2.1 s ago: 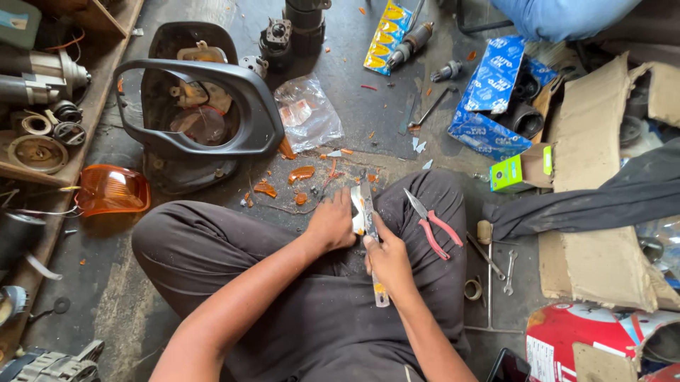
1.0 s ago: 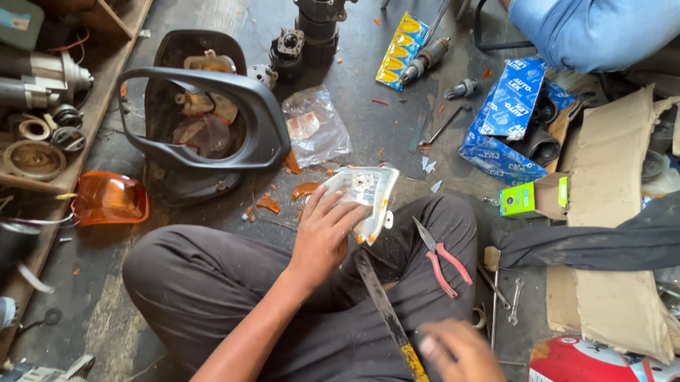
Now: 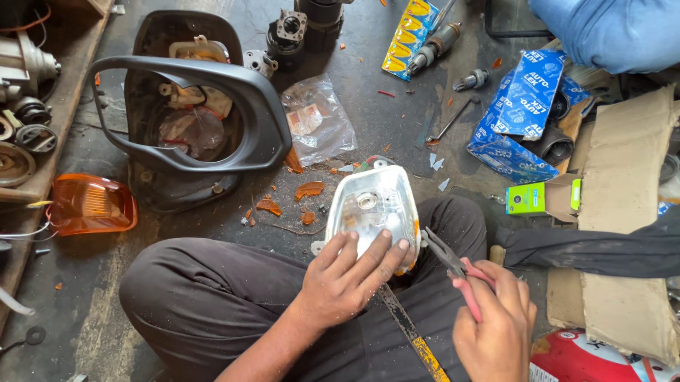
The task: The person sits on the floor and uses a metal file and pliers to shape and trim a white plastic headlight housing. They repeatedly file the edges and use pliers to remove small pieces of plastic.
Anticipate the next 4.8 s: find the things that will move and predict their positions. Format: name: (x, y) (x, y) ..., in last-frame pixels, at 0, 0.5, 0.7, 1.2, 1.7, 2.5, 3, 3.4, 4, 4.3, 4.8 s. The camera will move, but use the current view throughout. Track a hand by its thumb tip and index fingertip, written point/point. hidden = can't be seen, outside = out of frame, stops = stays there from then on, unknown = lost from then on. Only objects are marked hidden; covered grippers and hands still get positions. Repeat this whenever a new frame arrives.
white plastic headlight housing: (372, 218) (373, 221) (374, 221) (368, 214) (365, 216) (368, 213) (369, 219) (372, 219) (403, 242) (411, 236) (372, 234)
red-handled needle-nose pliers: (458, 271) (447, 277) (438, 275) (453, 272) (441, 270) (452, 267) (442, 277) (436, 266) (479, 240) (480, 239) (491, 240)
left hand: (378, 269)/(401, 242) (385, 281)/(406, 260) (386, 279)/(408, 260) (385, 268)/(400, 254) (371, 273)/(398, 254) (378, 267)/(401, 256) (380, 276)/(400, 266) (388, 277)/(405, 264) (403, 307)/(415, 301) (417, 311)/(431, 287) (348, 231)/(354, 222)
right hand: (472, 312)/(460, 275) (453, 287)/(451, 276) (442, 290)/(436, 288) (456, 294)/(450, 274) (449, 285)/(439, 270) (456, 296)/(448, 273) (441, 289)/(439, 285) (435, 274)/(433, 273) (463, 269)/(456, 245) (458, 264)/(449, 262) (460, 269)/(459, 249)

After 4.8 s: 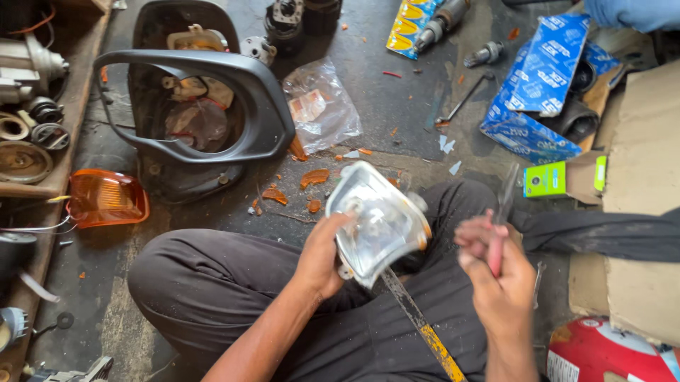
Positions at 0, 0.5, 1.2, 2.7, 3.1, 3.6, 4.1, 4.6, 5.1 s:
white plastic headlight housing: (376, 221) (342, 202) (378, 218) (388, 255) (388, 236) (321, 201) (380, 232) (388, 242) (387, 241)
red-handled needle-nose pliers: (499, 223) (421, 248) (421, 254) (435, 278) (459, 246) (399, 188) (374, 184) stops
yellow and black hacksaw blade: (416, 318) (416, 318) (416, 318) (416, 318) (416, 318) (416, 318) (437, 279) (411, 296) (403, 299)
left hand: (351, 217)/(359, 209) (325, 208)/(331, 192) (381, 239)/(375, 228) (400, 269)/(391, 243) (383, 240)/(377, 220) (292, 186)/(302, 175) (355, 215)/(379, 211) (377, 228)/(389, 224) (377, 225)/(390, 222)
right hand: (467, 255)/(467, 233) (424, 286)/(415, 248) (425, 267)/(422, 257) (445, 299)/(441, 287) (460, 271)/(454, 256) (400, 221)/(409, 190) (442, 287)/(448, 279) (401, 256)/(408, 225) (397, 251)/(405, 217)

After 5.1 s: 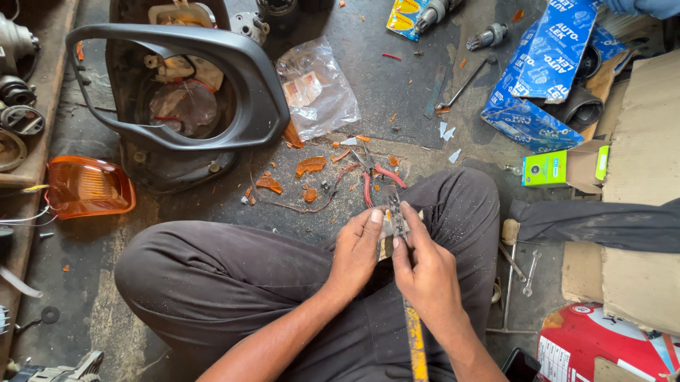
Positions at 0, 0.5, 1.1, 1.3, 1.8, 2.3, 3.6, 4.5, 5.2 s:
white plastic headlight housing: (387, 231) (385, 234) (385, 236) (387, 239) (389, 237) (387, 238) (397, 241) (394, 252) (394, 241)
yellow and black hacksaw blade: (409, 295) (414, 304) (436, 270) (399, 230) (435, 298) (421, 302) (446, 309) (469, 258) (472, 220)
left hand: (376, 214)/(390, 211) (377, 205)/(384, 216) (372, 201)/(377, 217) (374, 201)/(380, 217) (375, 206)/(385, 217) (381, 210)/(383, 224) (383, 211)/(396, 221) (414, 252)/(400, 236) (410, 249)/(396, 225)
right hand: (397, 242)/(406, 206) (396, 230)/(398, 196) (396, 232)/(390, 198) (408, 232)/(388, 199) (409, 231)/(413, 204) (400, 228)/(403, 196) (427, 236)/(430, 209) (421, 240)/(419, 228) (417, 230)/(414, 218)

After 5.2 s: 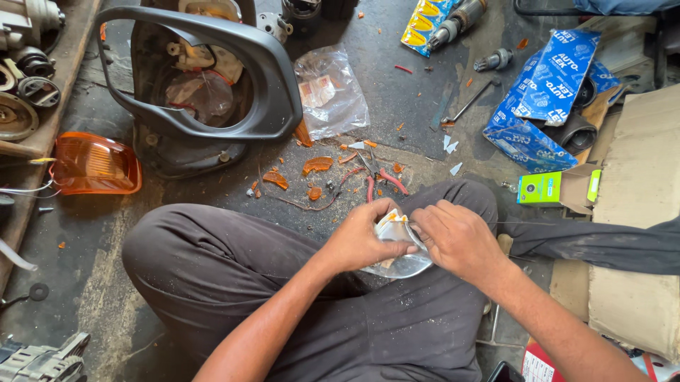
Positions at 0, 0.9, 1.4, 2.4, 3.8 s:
white plastic headlight housing: (397, 242) (388, 239) (380, 230) (385, 226) (345, 227)
yellow and black hacksaw blade: (478, 223) (409, 240) (445, 245) (484, 261) (424, 290)
left hand: (412, 251)/(400, 227) (400, 250)/(389, 226) (395, 232)/(381, 215) (405, 238)/(390, 223) (319, 187)/(326, 189)
right hand: (420, 233)/(418, 221) (414, 243)/(414, 231) (393, 225)/(404, 225) (427, 214)/(426, 206) (488, 247)/(491, 240)

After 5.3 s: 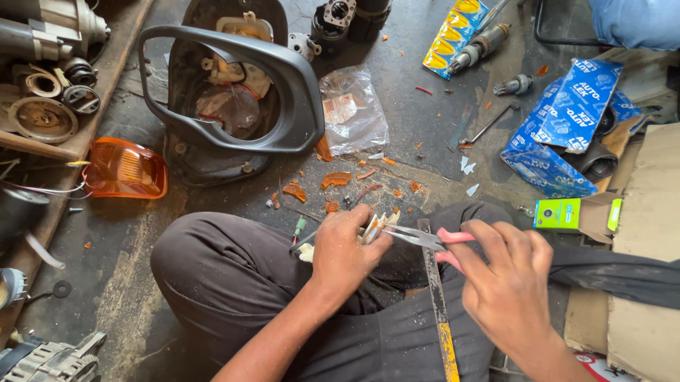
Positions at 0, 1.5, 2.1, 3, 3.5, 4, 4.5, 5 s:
white plastic headlight housing: (374, 229) (386, 230) (391, 242) (394, 253) (394, 265) (385, 250) (363, 236) (388, 252)
red-handled needle-nose pliers: (436, 243) (461, 244) (442, 250) (462, 248) (446, 261) (452, 261) (456, 267) (453, 275)
left hand: (388, 233)/(366, 226) (402, 226)/(380, 227) (402, 248)/(386, 239) (412, 258)/(391, 251) (411, 272)/(390, 263) (406, 254)/(387, 246) (405, 263)/(392, 254) (410, 258)/(390, 248)
right hand: (458, 264)/(445, 237) (477, 273)/(463, 248) (453, 268)/(447, 243) (471, 263)/(465, 247) (459, 274)/(455, 257) (469, 277)/(460, 258) (485, 287)/(474, 263) (468, 291)/(475, 283)

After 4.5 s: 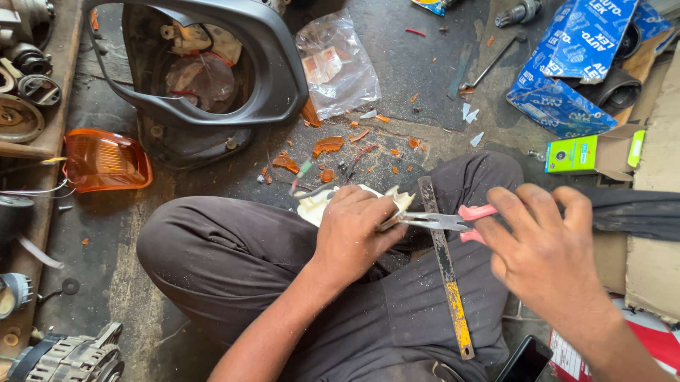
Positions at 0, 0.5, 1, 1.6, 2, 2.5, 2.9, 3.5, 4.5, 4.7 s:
white plastic headlight housing: (356, 202) (386, 215) (394, 178) (366, 155) (349, 149) (345, 163) (334, 150) (324, 146) (332, 154) (334, 156)
red-handled needle-nose pliers: (459, 223) (458, 231) (504, 207) (449, 232) (437, 235) (422, 241) (421, 237) (438, 222) (411, 214) (409, 216)
left hand: (404, 225)/(388, 217) (409, 219)/(387, 210) (369, 175)/(372, 176) (384, 195)/(394, 172) (384, 199)/(377, 169) (393, 212)/(371, 188) (388, 206)/(372, 180) (334, 167)/(339, 152) (348, 170)/(347, 154) (349, 169)/(348, 154)
right hand: (492, 241)/(478, 217) (473, 247)/(481, 237) (493, 239)/(483, 222) (458, 261)/(441, 233) (448, 263)/(435, 236) (430, 277)/(408, 249) (431, 275)/(413, 250) (439, 235)/(434, 227) (416, 236)/(409, 217) (413, 222)/(412, 212)

